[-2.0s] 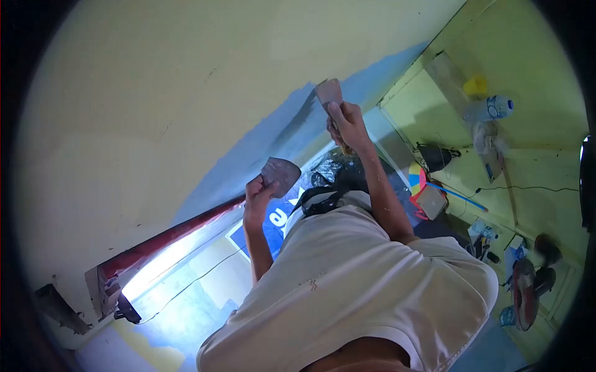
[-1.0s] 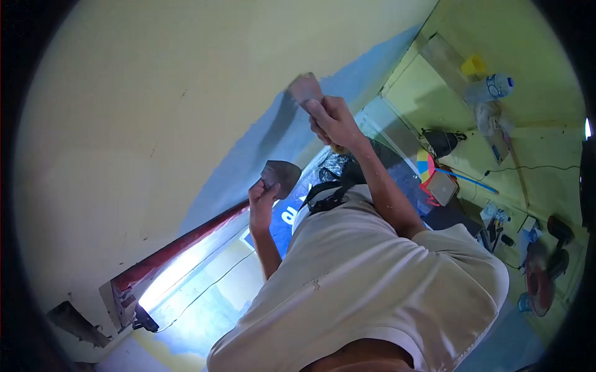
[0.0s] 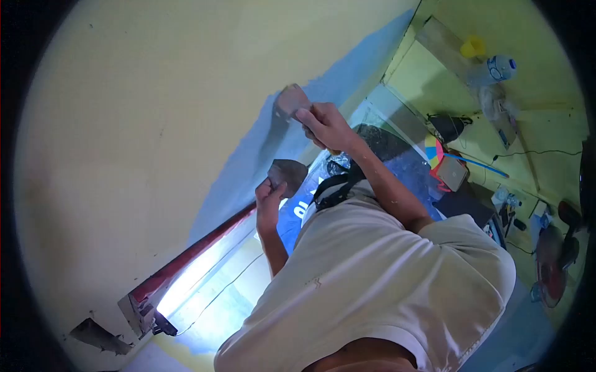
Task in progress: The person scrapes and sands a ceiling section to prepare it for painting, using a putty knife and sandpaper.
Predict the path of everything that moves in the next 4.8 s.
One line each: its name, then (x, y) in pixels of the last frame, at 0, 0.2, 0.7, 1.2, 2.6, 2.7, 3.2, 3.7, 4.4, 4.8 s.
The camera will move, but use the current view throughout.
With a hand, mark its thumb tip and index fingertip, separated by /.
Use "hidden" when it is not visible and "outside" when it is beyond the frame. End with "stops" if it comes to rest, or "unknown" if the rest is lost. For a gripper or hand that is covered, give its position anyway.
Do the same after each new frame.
narrow putty knife with yellow handle: (300, 110) (299, 111) (306, 104) (308, 103) (311, 97) (309, 101) (309, 107) (293, 119) (291, 122) (302, 116)
right hand: (298, 113)/(306, 131) (296, 112)/(302, 130) (305, 104)/(313, 124) (306, 104)/(311, 123) (307, 99)/(315, 118) (306, 103)/(314, 121) (306, 109)/(313, 126) (294, 122)/(302, 138) (292, 126)/(300, 142) (301, 119)/(307, 135)

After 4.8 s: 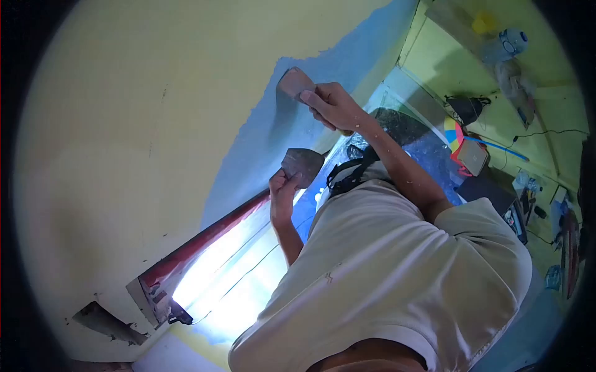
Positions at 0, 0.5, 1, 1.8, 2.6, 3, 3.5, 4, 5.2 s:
narrow putty knife with yellow handle: (304, 91) (344, 77) (339, 70) (331, 66) (330, 67) (332, 71) (329, 70) (325, 73) (321, 73)
wide gray metal scraper: (300, 167) (296, 171) (294, 167) (294, 157) (299, 148) (299, 149) stops
left hand: (297, 174)/(297, 172) (296, 175)/(293, 176) (293, 174)/(293, 167) (292, 161)/(293, 157) (297, 155)/(298, 147) (297, 155)/(299, 147) (298, 157)/(300, 150) stops
right hand: (303, 94)/(312, 111) (341, 77)/(347, 94) (338, 67)/(344, 83) (330, 65)/(336, 82) (327, 68)/(334, 85) (330, 68)/(338, 87) (327, 69)/(336, 89) (323, 71)/(333, 91) (318, 73)/(323, 88)

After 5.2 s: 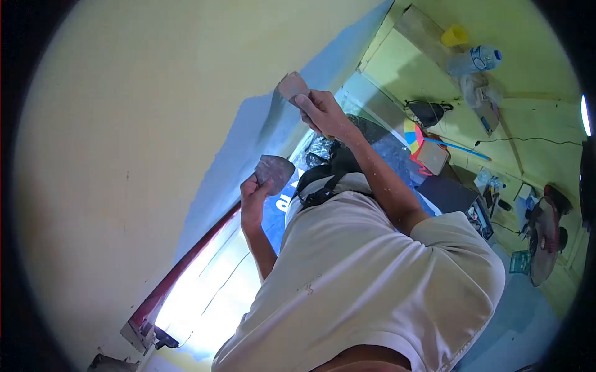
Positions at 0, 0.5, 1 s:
narrow putty knife with yellow handle: (300, 96) (284, 102) (298, 98)
right hand: (299, 96)/(301, 110) (282, 104)/(289, 118) (291, 98)/(296, 113)

